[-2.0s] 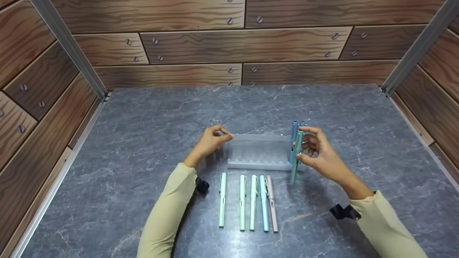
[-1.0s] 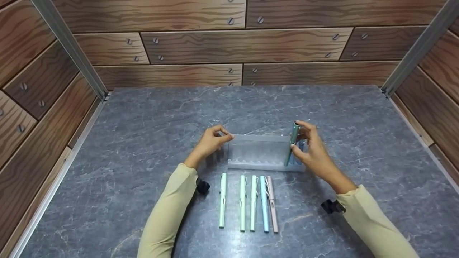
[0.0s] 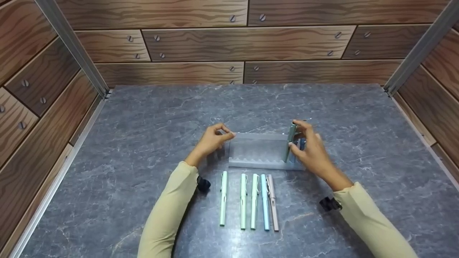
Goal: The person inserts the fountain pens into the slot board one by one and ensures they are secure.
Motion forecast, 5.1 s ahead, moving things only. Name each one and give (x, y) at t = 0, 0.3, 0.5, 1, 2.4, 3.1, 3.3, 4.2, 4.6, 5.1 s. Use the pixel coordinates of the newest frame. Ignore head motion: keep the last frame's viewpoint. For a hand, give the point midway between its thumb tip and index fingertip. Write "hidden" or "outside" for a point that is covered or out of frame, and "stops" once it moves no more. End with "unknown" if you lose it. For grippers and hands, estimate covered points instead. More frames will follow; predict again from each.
right hand: (296, 137) (295, 138) (295, 139) (294, 140) (294, 133) (297, 133) (297, 134) (288, 158) (280, 174) (275, 183)

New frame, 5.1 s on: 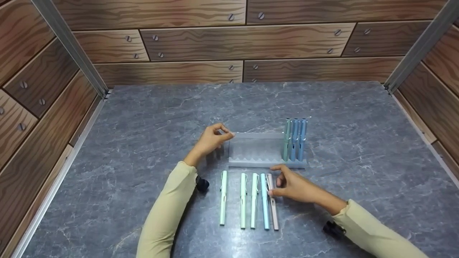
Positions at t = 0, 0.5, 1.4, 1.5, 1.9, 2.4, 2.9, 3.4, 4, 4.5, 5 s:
dusty pink fountain pen: (273, 201) (273, 201) (275, 201) (276, 201) (280, 201) (284, 202) (284, 201) (285, 202) (287, 201) (288, 200) (288, 193)
right hand: (275, 182) (274, 185) (275, 186) (275, 187) (277, 187) (280, 186) (279, 185) (277, 188) (281, 187) (285, 185) (287, 177)

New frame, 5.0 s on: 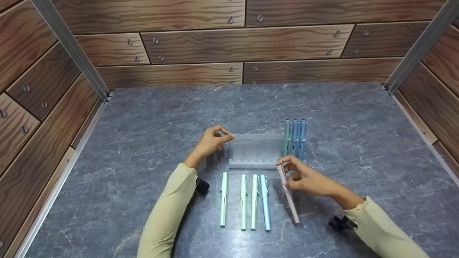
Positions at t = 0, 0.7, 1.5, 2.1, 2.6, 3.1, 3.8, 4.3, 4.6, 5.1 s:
dusty pink fountain pen: (288, 194) (297, 163) (296, 140) (291, 137) (287, 139) (284, 142) (283, 144) (281, 144) stops
right hand: (287, 178) (300, 146) (307, 129) (301, 126) (296, 129) (291, 133) (289, 136) (287, 139) (286, 140) (286, 135)

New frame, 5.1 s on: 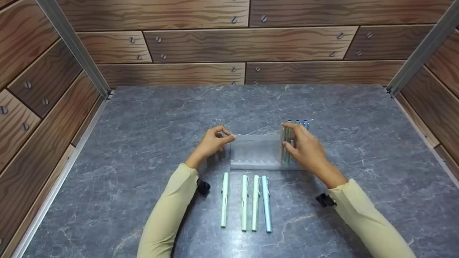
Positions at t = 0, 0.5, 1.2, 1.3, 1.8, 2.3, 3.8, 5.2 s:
light blue fountain pen: (266, 204) (266, 204) (266, 204) (266, 204) (266, 204) (266, 204) (266, 204) (276, 194)
right hand: (288, 137) (287, 133) (286, 145) (285, 149) (278, 174) (274, 187) (272, 188) (282, 178)

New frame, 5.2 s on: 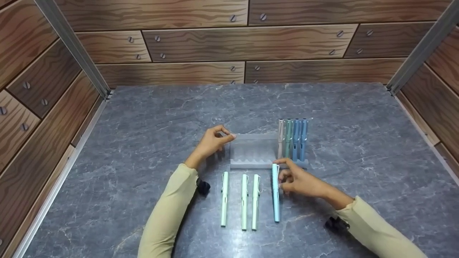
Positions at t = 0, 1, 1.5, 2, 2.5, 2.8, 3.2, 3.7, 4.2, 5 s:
light blue fountain pen: (276, 193) (281, 178) (282, 166) (282, 156) (281, 148) (279, 144) (278, 139) (275, 138) stops
right hand: (282, 177) (286, 163) (288, 153) (288, 145) (289, 138) (288, 135) (286, 130) (282, 131) (280, 134) (280, 135)

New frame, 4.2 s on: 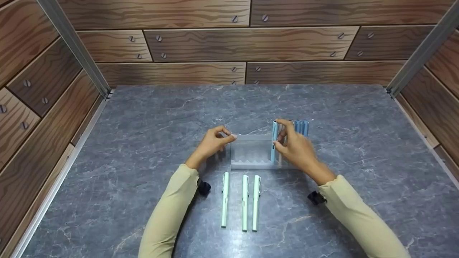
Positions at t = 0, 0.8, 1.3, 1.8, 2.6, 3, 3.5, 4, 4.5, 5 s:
right hand: (281, 135) (280, 136) (280, 135) (281, 136) (269, 159) (268, 176) (267, 185) stops

